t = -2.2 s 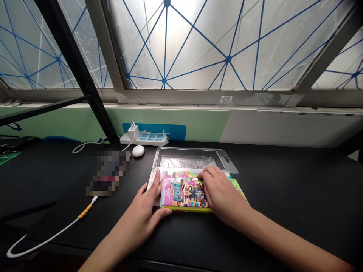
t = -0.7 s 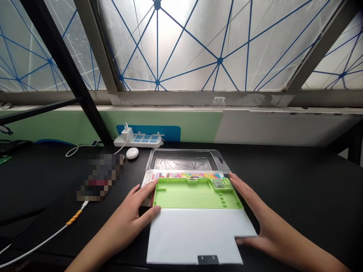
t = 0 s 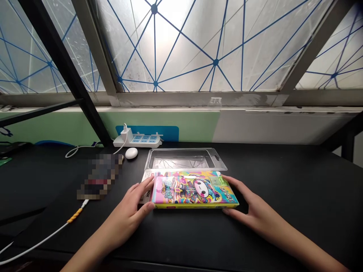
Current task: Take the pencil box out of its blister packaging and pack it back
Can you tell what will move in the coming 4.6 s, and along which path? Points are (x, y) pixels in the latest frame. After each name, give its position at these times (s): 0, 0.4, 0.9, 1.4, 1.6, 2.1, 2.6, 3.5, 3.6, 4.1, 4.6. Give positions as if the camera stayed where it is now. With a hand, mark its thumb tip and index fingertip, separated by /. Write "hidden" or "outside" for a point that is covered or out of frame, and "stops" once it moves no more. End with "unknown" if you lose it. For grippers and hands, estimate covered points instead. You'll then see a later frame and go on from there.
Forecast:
colorful cartoon pencil box: (194, 190) (193, 179) (181, 158) (185, 160) (184, 161) (177, 162) (177, 161) (173, 157) (172, 156) (166, 166) (168, 173)
printed cardboard backing card: (184, 172) (184, 172) (184, 172) (184, 172) (181, 190) (183, 191) (187, 191) (192, 196) (195, 200) (220, 187) (225, 185)
clear plastic blister tray: (185, 159) (185, 159) (185, 159) (187, 156) (186, 159) (178, 159) (177, 158) (175, 154) (174, 154) (168, 162) (170, 169)
left hand: (153, 199)/(153, 175) (160, 193)/(155, 165) (160, 166)/(159, 155) (175, 170)/(176, 155) (184, 167)/(184, 154) (178, 166)/(177, 161) (181, 170)/(185, 172) (180, 167)/(178, 154) (178, 163)/(177, 155) (174, 158)/(166, 167) (176, 165)/(174, 165)
right hand: (226, 206)/(223, 176) (223, 192)/(224, 166) (204, 166)/(204, 151) (199, 188)/(194, 184) (194, 201)/(187, 195) (190, 217)/(181, 184) (199, 212)/(188, 186) (197, 183)/(199, 175) (197, 180)/(203, 180) (219, 166)/(229, 170) (207, 167)/(209, 170)

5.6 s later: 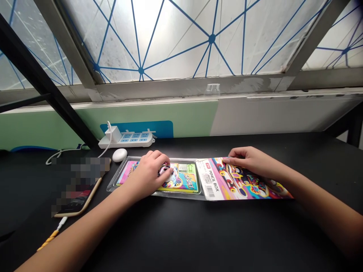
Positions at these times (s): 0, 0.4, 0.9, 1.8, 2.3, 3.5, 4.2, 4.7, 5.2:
colorful cartoon pencil box: (160, 175) (171, 185) (187, 180) hidden hidden (180, 167) (182, 173) (185, 169) (188, 170)
printed cardboard backing card: (243, 179) (231, 189) (247, 182) (193, 181) (196, 180) (179, 176) (183, 193) (185, 166) (188, 167)
clear plastic blister tray: (162, 177) (171, 187) (187, 181) hidden hidden (182, 162) (182, 175) (185, 170) (188, 171)
left hand: (172, 168)/(171, 167) (183, 171)/(184, 172) (155, 146)/(162, 149) (145, 145)/(157, 146) (156, 162)/(160, 149) (152, 159)/(159, 162) (173, 190)/(177, 162) (178, 181)/(182, 154) (184, 187)/(185, 154)
right hand: (222, 161)/(232, 167) (208, 167)/(213, 174) (226, 166)/(229, 167) (163, 171)/(169, 161) (201, 166)/(204, 162) (200, 173)/(201, 178) (190, 187)/(190, 175) (198, 174)/(200, 154) (202, 164)/(202, 153)

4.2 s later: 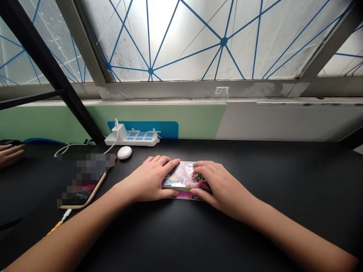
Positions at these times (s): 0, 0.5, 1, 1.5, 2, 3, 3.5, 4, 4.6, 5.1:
colorful cartoon pencil box: (186, 175) (189, 172) (192, 172) (190, 181) hidden hidden hidden (173, 166) (170, 166) (161, 164)
printed cardboard backing card: (186, 195) (189, 168) (191, 169) (189, 170) (182, 171) (201, 180) (196, 174) (234, 178) (229, 178) (262, 176)
clear plastic blister tray: (186, 177) (190, 172) (192, 173) hidden hidden hidden (148, 172) (173, 168) (171, 167) (165, 164)
left hand: (176, 191)/(181, 163) (181, 183)/(187, 156) (187, 189)/(190, 156) (180, 179)/(178, 176) (182, 190)/(173, 177) (164, 160)/(153, 169) (157, 153)/(149, 161) (144, 154)/(133, 160) (179, 174)/(179, 159) (170, 168)/(171, 153)
right hand: (193, 189)/(194, 177) (202, 178)/(205, 157) (207, 168)/(207, 156) (206, 180)/(196, 177) (196, 185)/(189, 181) (180, 191)/(174, 169) (177, 190)/(170, 162) (217, 190)/(208, 167) (203, 180)/(189, 170) (237, 169)/(213, 162)

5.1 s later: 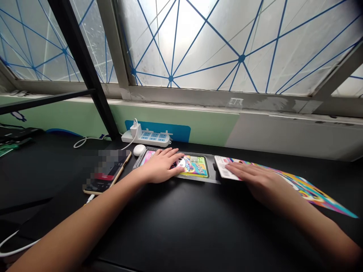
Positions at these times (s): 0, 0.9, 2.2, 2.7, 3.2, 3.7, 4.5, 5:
colorful cartoon pencil box: (176, 164) (185, 162) (186, 162) (189, 163) (188, 161) (198, 206) (202, 205) (205, 205)
printed cardboard backing card: (275, 183) (199, 191) (196, 191) (197, 179) stops
clear plastic blister tray: (179, 165) (190, 163) stops
left hand: (185, 169)/(185, 155) (197, 176)/(194, 157) (190, 164)/(188, 158) (184, 162)/(183, 155) (174, 163)/(175, 146) (164, 210)/(182, 210) (163, 213)/(163, 167) (164, 217)/(168, 175)
right hand: (248, 176)/(226, 167) (159, 204)/(161, 188) (172, 189)/(174, 196) (205, 170)/(205, 158) (204, 169)/(207, 157) (238, 220)/(228, 213) (243, 190)/(237, 191) (249, 199)/(244, 197)

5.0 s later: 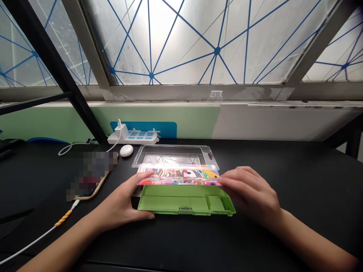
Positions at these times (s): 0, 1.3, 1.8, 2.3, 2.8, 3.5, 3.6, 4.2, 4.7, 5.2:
colorful cartoon pencil box: (186, 195) (188, 197) (185, 193) (179, 191) (187, 194) (188, 194) (187, 192) (174, 154) (175, 158) (171, 157)
printed cardboard backing card: (180, 170) (180, 170) (180, 170) (180, 170) (180, 170) (180, 170) (180, 170) (180, 170) (180, 170) (173, 183)
left hand: (150, 212)/(152, 172) (151, 203)/(153, 170) (152, 212)/(147, 163) (130, 188)/(152, 174) (149, 210)/(152, 171) (149, 214)/(147, 166) (149, 212)/(148, 171) (158, 160)/(150, 143) (157, 160)/(154, 149) (173, 170)/(178, 170)
right hand: (225, 184)/(219, 183) (208, 180)/(210, 185) (182, 178)/(182, 182) (189, 206)/(181, 203) (225, 237)/(223, 174) (221, 212)/(219, 178) (223, 210)/(222, 177) (195, 164)/(195, 149) (199, 166)/(194, 157) (192, 183)/(188, 184)

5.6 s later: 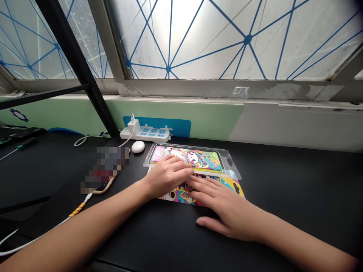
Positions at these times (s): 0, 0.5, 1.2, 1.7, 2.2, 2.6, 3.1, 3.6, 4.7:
colorful cartoon pencil box: (186, 159) (186, 157) (179, 155) (178, 163) (175, 171) (177, 176) (179, 175) (182, 175) (201, 187)
printed cardboard backing card: (196, 189) (197, 190) (205, 209) (221, 214) (250, 204) (265, 198) (274, 196) (275, 195) (268, 199)
clear plastic blister tray: (192, 161) (193, 157) (187, 157) (183, 163) (180, 172) (185, 177) (189, 179) (194, 179) (199, 188)
left hand: (189, 174)/(192, 176) (167, 160)/(179, 158) (171, 163)/(171, 167) (176, 163)/(170, 171) (184, 176)/(183, 162) (185, 178)/(183, 163) (183, 180)/(184, 163) (183, 182)/(187, 164) (163, 146)/(172, 145)
right hand: (196, 223)/(185, 197) (208, 243)/(189, 194) (203, 187)/(212, 187) (220, 180)/(234, 183) (227, 176)/(233, 181) (234, 179)/(244, 184) (242, 175)/(260, 181) (240, 173)/(261, 180) (236, 182)/(240, 180)

